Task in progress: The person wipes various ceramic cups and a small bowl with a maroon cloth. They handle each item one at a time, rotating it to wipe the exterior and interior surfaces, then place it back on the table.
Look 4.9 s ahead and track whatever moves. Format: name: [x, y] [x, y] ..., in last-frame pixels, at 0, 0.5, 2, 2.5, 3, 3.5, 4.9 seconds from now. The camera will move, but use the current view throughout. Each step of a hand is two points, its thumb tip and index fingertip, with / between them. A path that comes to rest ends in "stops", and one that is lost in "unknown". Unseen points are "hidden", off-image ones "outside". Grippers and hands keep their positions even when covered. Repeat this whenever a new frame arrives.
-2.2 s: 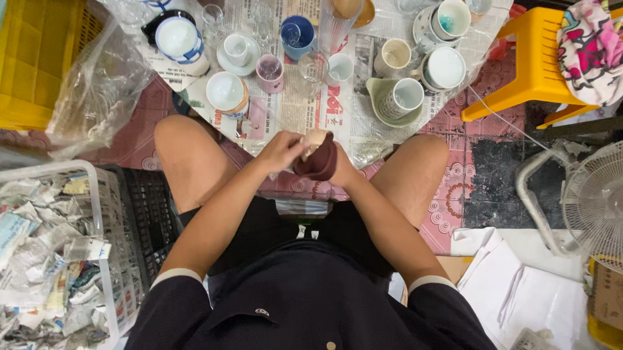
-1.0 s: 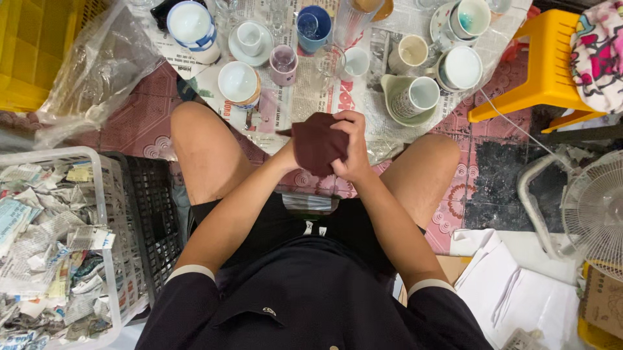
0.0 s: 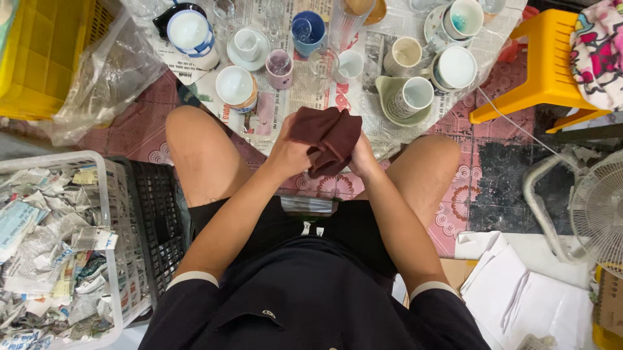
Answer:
maroon cloth: [327, 138] [337, 130] [328, 131] [325, 134] [322, 131] [330, 136] [338, 132]
left hand: [333, 150]/[335, 116] [316, 148]/[319, 125] [316, 141]/[311, 126] [313, 139]/[317, 118] [311, 145]/[309, 136] [323, 145]/[314, 137] [331, 147]/[321, 141]
right hand: [349, 127]/[335, 123] [325, 153]/[341, 112] [336, 139]/[338, 124] [334, 143]/[334, 137] [339, 144]/[336, 122] [345, 134]/[346, 122] [349, 136]/[346, 122]

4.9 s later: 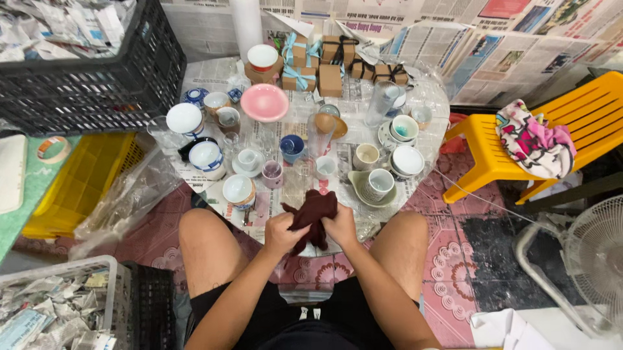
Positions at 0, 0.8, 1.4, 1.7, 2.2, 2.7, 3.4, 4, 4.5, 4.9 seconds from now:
maroon cloth: [314, 215] [316, 218] [311, 227] [308, 224] [299, 227] [303, 226] [311, 219] [307, 217] [305, 224] [299, 220]
left hand: [309, 226]/[300, 223] [312, 229]/[310, 214] [303, 228]/[304, 216] [299, 226]/[300, 215] [293, 224]/[290, 220] [292, 226]/[285, 222] [305, 225]/[294, 223] [297, 222]/[295, 211] [295, 223]/[300, 215] [287, 222]/[291, 214]
right hand: [325, 218]/[321, 207] [319, 213]/[326, 204] [320, 229]/[319, 215] [316, 223]/[314, 214] [304, 232]/[306, 222] [311, 229]/[315, 221] [324, 215]/[320, 202] [315, 216]/[315, 199] [309, 223]/[310, 213] [310, 228]/[307, 220]

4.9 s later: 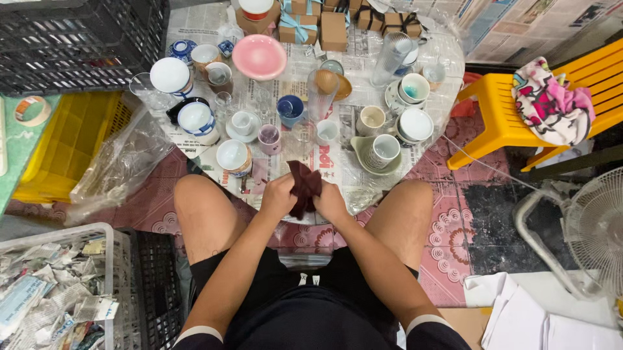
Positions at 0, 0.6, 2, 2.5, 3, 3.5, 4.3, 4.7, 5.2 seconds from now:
maroon cloth: [305, 187] [311, 181] [307, 199] [313, 182] [305, 190] [304, 182] [305, 182] [309, 189] [311, 184]
left hand: [293, 189]/[297, 181] [302, 186]/[298, 174] [305, 190]/[303, 180] [291, 179]/[294, 171] [284, 162]/[286, 176] [293, 171]/[289, 165] [296, 176]/[288, 174] [298, 183]/[303, 167] [307, 196]/[300, 174]
right hand: [316, 195]/[313, 186] [314, 180]/[321, 161] [305, 191]/[313, 165] [329, 174]/[337, 156] [314, 191]/[317, 175] [309, 189]/[319, 169] [311, 187]/[317, 165] [309, 187]/[313, 182] [325, 189]/[322, 172]

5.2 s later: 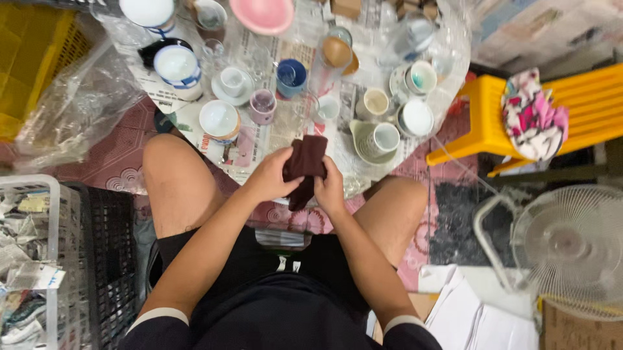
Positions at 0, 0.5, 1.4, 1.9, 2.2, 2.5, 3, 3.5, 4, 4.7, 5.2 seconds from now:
maroon cloth: [306, 165] [302, 154] [303, 163] [308, 178] [303, 174] [301, 171] [315, 167] [320, 213] [334, 209] [355, 204] [374, 211]
small tan bowl with white interior: hidden hidden hidden [309, 168] [310, 163] [310, 171] [309, 186] [309, 200] [320, 200] [323, 167] [365, 122]
left hand: [300, 178]/[296, 154] [286, 165]/[286, 149] [291, 169]/[290, 151] [297, 170]/[289, 162] [296, 167]/[289, 161] [294, 168]/[285, 166] [303, 188]/[301, 182] [309, 190]/[318, 169] [324, 224]/[341, 174] [310, 146]/[336, 163] [371, 141]/[362, 105]
right hand: [318, 172]/[318, 153] [305, 171]/[310, 158] [307, 174]/[311, 163] [305, 173]/[315, 158] [304, 172]/[307, 164] [293, 173]/[292, 156] [307, 168]/[303, 161] [316, 218]/[318, 198] [320, 208]/[315, 193] [338, 228]/[328, 206] [345, 208]/[346, 190]

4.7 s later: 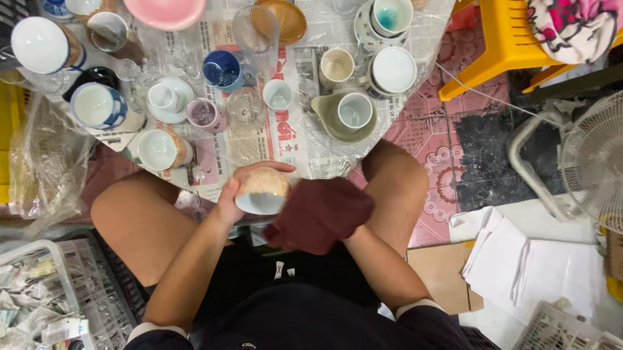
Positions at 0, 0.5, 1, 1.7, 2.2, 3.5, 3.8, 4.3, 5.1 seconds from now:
maroon cloth: [319, 214] [352, 205] [353, 208] [340, 202] [345, 188] [279, 184] [277, 185] [280, 169] [287, 168]
small tan bowl with white interior: [262, 191] [307, 111] [347, 70] [339, 61] [333, 52] stops
small white ceramic cup: [277, 95] [277, 95] [277, 95] [277, 95] [277, 95] [263, 174] [260, 177] [242, 155] [239, 162]
left hand: [229, 180]/[285, 172] [318, 135]/[300, 88] [361, 88]/[339, 43] [358, 81]/[326, 35] [305, 130]/[304, 105] [247, 191]/[247, 188] [248, 199]/[251, 193] [215, 164]/[222, 160] [218, 173]/[223, 167]
right hand: [302, 248]/[288, 224] [316, 212]/[315, 188] [326, 207]/[330, 184] [324, 192]/[332, 170] [322, 180]/[333, 158] [275, 207]/[271, 184] [266, 208]/[261, 180] [273, 175]/[267, 153] [305, 132]/[299, 129]

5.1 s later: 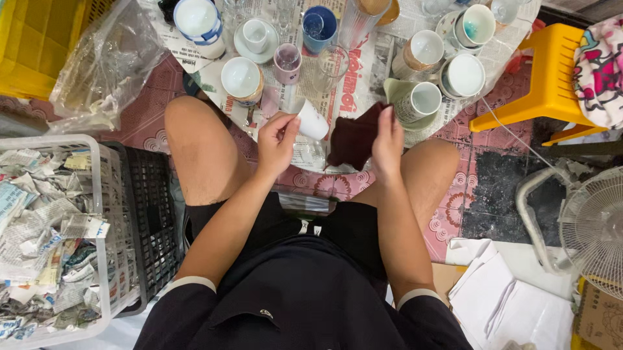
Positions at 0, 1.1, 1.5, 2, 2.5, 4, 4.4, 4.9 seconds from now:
maroon cloth: [354, 139] [307, 144] [313, 171] [327, 148] [329, 160] [366, 115] [319, 136] [323, 156]
small white ceramic cup: [311, 121] hidden hidden [317, 133] [325, 142] [309, 133] [290, 145] [301, 154]
left hand: [298, 120]/[301, 118] [313, 139]/[319, 130] [301, 153]/[306, 149] [311, 143]/[308, 143] [317, 157]/[315, 157] [306, 152]/[304, 119] [283, 131]/[303, 133] [305, 152]/[302, 142]
right hand: [386, 110]/[378, 107] [324, 144]/[338, 118] [321, 165]/[309, 155] [318, 161]/[332, 138] [318, 172]/[321, 139] [363, 143]/[382, 120] [304, 180]/[312, 150] [305, 178]/[301, 163]

